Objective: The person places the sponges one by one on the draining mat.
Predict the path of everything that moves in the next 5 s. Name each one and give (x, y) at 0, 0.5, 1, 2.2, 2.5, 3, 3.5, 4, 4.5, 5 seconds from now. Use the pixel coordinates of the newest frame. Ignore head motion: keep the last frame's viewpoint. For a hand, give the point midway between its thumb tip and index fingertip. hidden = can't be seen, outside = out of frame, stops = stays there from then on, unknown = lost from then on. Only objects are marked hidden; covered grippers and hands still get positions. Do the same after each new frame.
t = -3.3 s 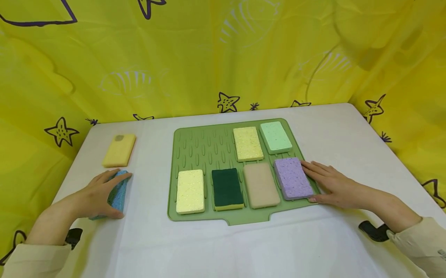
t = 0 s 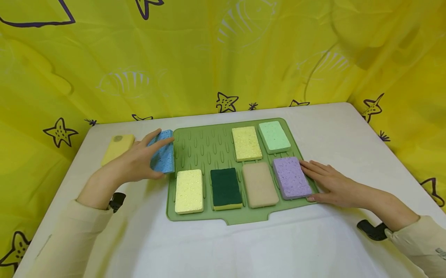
blue sponge: (162, 152) (175, 149) (185, 145) (210, 145) (215, 146) (221, 147) stops
left hand: (171, 156) (183, 153) (193, 149) (218, 144) (223, 145) (229, 146) (230, 148) (230, 146) (216, 137) (196, 135)

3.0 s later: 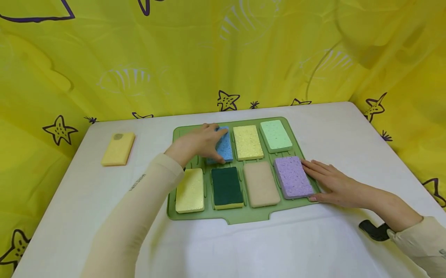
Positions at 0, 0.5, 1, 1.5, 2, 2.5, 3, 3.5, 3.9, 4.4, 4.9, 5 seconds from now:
left hand: (230, 145) (231, 147) (231, 145) (217, 136) (197, 133) (174, 135) (157, 135) (145, 140) (139, 145) (134, 147) stops

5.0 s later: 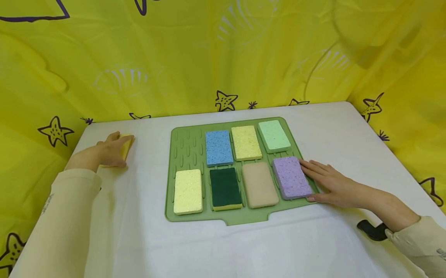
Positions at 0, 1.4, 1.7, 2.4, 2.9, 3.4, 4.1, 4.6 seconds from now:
yellow sponge with a dark spot: (123, 149) (127, 151) (131, 151) (136, 150) (145, 149) (156, 148) (173, 147) hidden
left hand: (131, 150) (140, 149) (142, 148) (146, 146) (156, 144) (167, 144) (185, 145) unknown

